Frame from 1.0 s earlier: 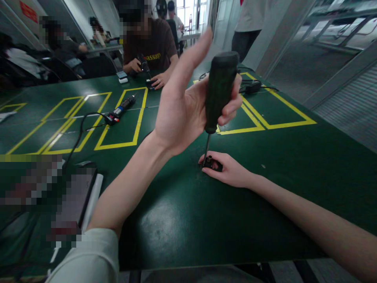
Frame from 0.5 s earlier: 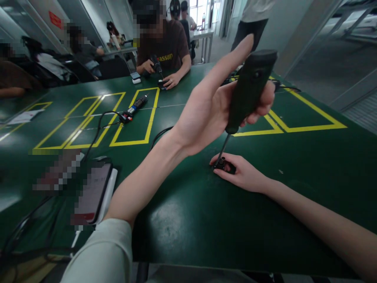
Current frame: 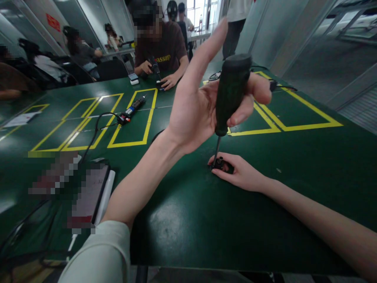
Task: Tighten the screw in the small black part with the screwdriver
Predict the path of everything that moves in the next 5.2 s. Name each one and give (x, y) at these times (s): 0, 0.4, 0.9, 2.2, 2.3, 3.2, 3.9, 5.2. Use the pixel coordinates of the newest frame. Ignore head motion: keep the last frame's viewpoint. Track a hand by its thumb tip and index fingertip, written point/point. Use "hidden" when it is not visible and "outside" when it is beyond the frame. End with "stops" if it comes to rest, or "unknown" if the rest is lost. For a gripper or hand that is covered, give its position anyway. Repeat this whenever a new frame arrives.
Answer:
dark green-handled screwdriver: (229, 101) (232, 102) (240, 103) (236, 100) (234, 100) (228, 98) (229, 97) (239, 103)
left hand: (219, 26)/(254, 91) (232, 29)/(277, 93) (259, 42)/(278, 89) (246, 42)/(264, 78) (246, 38)/(257, 82) (241, 15)/(247, 90) (229, 10)/(240, 102) (255, 61)/(266, 84)

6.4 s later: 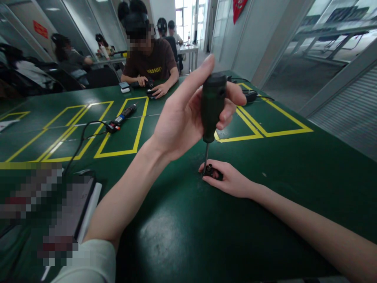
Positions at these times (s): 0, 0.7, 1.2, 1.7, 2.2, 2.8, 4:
dark green-handled screwdriver: (211, 113) (219, 117) (220, 118) (221, 114) (220, 112) (223, 112) (223, 115)
left hand: (209, 46)/(238, 100) (236, 74)/(247, 103) (242, 72)/(247, 105) (227, 65)/(242, 108) (219, 59)/(239, 111) (223, 61)/(241, 113) (243, 85)/(250, 105)

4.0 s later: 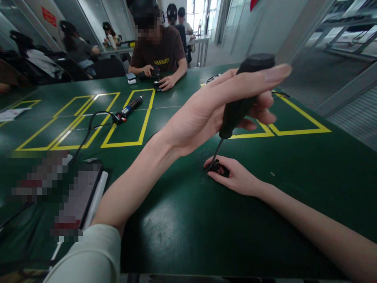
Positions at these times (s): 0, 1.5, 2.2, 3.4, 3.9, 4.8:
left hand: (266, 71)/(275, 92) (249, 10)/(277, 101) (269, 33)/(266, 102) (241, 13)/(274, 97) (250, 25)/(283, 96) (252, 42)/(265, 94)

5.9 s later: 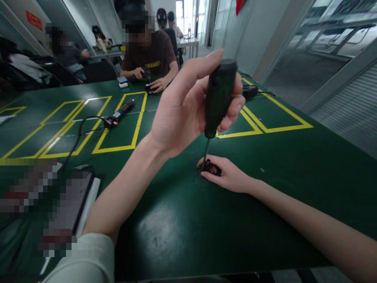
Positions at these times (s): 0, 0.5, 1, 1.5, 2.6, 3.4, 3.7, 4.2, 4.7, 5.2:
left hand: (209, 17)/(244, 96) (224, 33)/(249, 101) (236, 52)/(238, 95) (219, 24)/(245, 99) (223, 29)/(249, 92) (231, 34)/(256, 94) (222, 25)/(248, 96) (216, 40)/(255, 96) (219, 14)/(256, 92) (232, 38)/(239, 96)

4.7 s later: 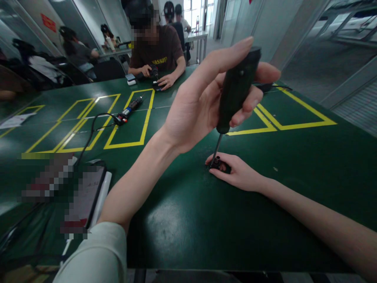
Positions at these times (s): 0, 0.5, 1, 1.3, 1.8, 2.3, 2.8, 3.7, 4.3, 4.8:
left hand: outside/(277, 82) (252, 24)/(257, 88) (245, 3)/(258, 84) outside/(275, 83) (261, 42)/(259, 89) (245, 9)/(269, 89) (234, 6)/(280, 80) (249, 39)/(265, 80) (259, 41)/(266, 79) (260, 38)/(268, 81)

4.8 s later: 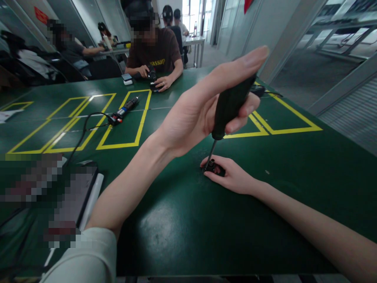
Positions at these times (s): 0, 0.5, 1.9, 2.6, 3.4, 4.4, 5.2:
dark green-handled screwdriver: (229, 105) (230, 104) (226, 102) (224, 102) (240, 104) (190, 71) (209, 95)
left hand: (255, 47)/(261, 88) (244, 30)/(258, 101) (238, 34)/(255, 107) (234, 20)/(249, 114) (252, 30)/(265, 118) (166, 5)/(205, 66) (186, 32)/(220, 88)
right hand: (204, 173)/(203, 170) (204, 173)/(202, 169) (204, 173)/(201, 169) (204, 173)/(202, 170) (202, 172)/(201, 171) (201, 176)/(209, 165) (207, 181)/(203, 171)

